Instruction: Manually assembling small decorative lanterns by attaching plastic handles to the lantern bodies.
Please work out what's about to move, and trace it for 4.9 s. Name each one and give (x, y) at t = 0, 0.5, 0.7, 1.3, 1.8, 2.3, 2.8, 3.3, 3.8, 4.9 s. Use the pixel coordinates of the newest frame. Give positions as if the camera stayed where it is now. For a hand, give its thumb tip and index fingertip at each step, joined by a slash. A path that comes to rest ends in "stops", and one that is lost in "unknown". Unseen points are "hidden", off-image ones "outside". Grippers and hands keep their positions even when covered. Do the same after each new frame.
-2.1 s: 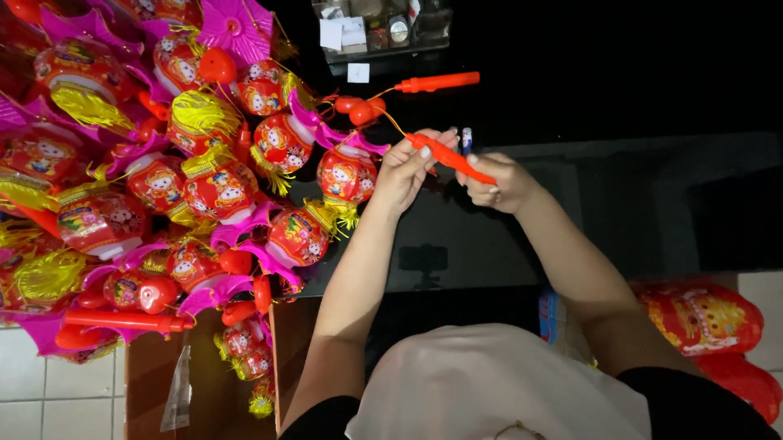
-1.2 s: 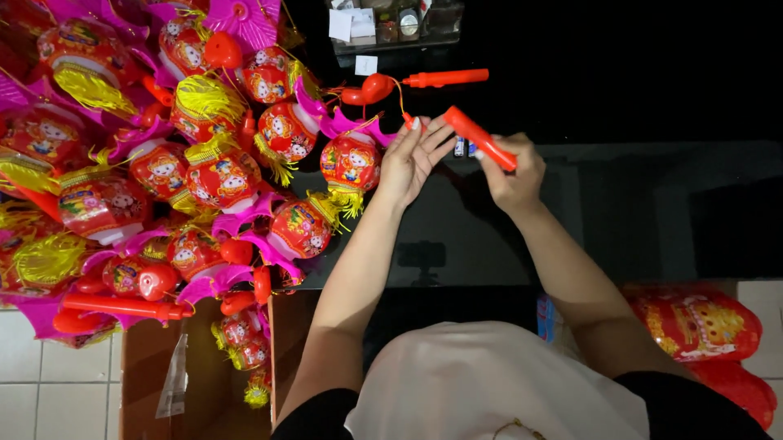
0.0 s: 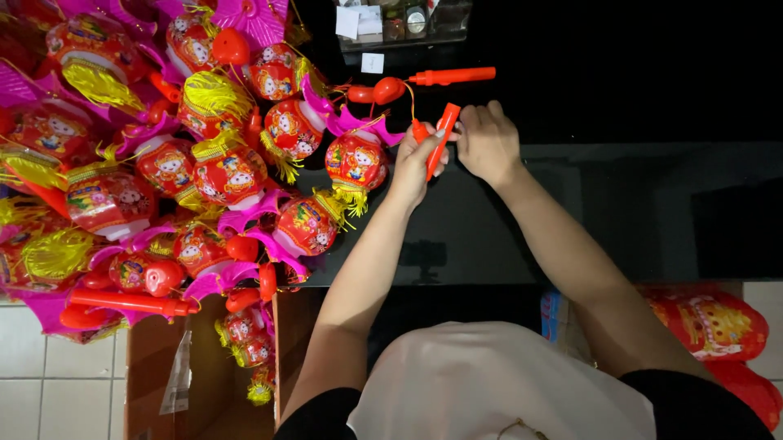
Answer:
red plastic handle tube: (442, 141) (454, 143) (459, 141) (469, 141) (467, 135) (461, 131) (464, 134) (462, 135) (465, 139) (463, 143)
red handle cap on cord: (420, 131) (434, 133) (438, 134) (441, 142) (437, 138) (435, 134) (437, 138) (436, 137) (437, 140) (441, 142)
blue and silver battery: (494, 134) (501, 131) (498, 134) (502, 139) (494, 145) (502, 130) (497, 123) (493, 115) stops
red plastic heart ornament: (389, 90) (396, 95) (399, 97) (406, 104) (399, 101) (396, 100) (398, 102) (398, 102) (402, 104) (404, 108)
left hand: (442, 133)/(435, 132) (456, 139)/(449, 135) (461, 144)/(452, 139) (466, 151)/(455, 148) (464, 145)/(453, 143) (462, 139)/(450, 136) (465, 144)/(452, 141) (465, 147)/(452, 143) (465, 153)/(450, 150) (464, 155)/(450, 149)
right hand: (456, 123)/(468, 123) (500, 96)/(498, 91) (497, 99)/(495, 93) (482, 121)/(483, 122) (499, 97)/(475, 111) (490, 112)/(492, 93) (483, 117)/(482, 116) (480, 122)/(489, 100) (491, 125)/(481, 105) (483, 117)/(487, 100)

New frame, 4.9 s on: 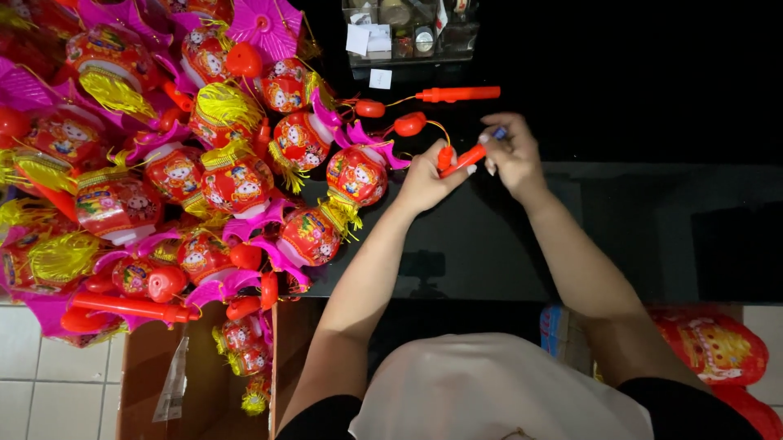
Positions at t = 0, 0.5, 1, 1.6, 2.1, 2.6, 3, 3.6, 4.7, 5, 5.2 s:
red plastic handle tube: (466, 159) (463, 149) (491, 148) (484, 174) (492, 183) (479, 169) (487, 183) (489, 185) (480, 173) (484, 189) (478, 177)
red handle cap on cord: (445, 158) (440, 144) (443, 140) (456, 144) (462, 149) stops
blue and silver battery: (497, 136) (478, 124) (478, 111) hidden hidden hidden hidden hidden hidden hidden hidden
left hand: (467, 171)/(453, 165) (451, 151)/(455, 149) (456, 144)/(451, 137) (469, 148)/(467, 137) (475, 158)/(474, 144) (470, 156)/(469, 144) (473, 164)/(476, 147) (474, 165)/(478, 147) (469, 162)/(471, 144) stops
right hand: (486, 134)/(491, 118) (463, 153)/(457, 137) (492, 138)/(486, 128) (473, 177)/(477, 155) (490, 171)/(474, 167) (474, 177)/(478, 171) (489, 166)/(471, 172) (490, 171)/(480, 184) (472, 182)/(478, 170) (486, 172)/(469, 174) (467, 183)/(472, 165)

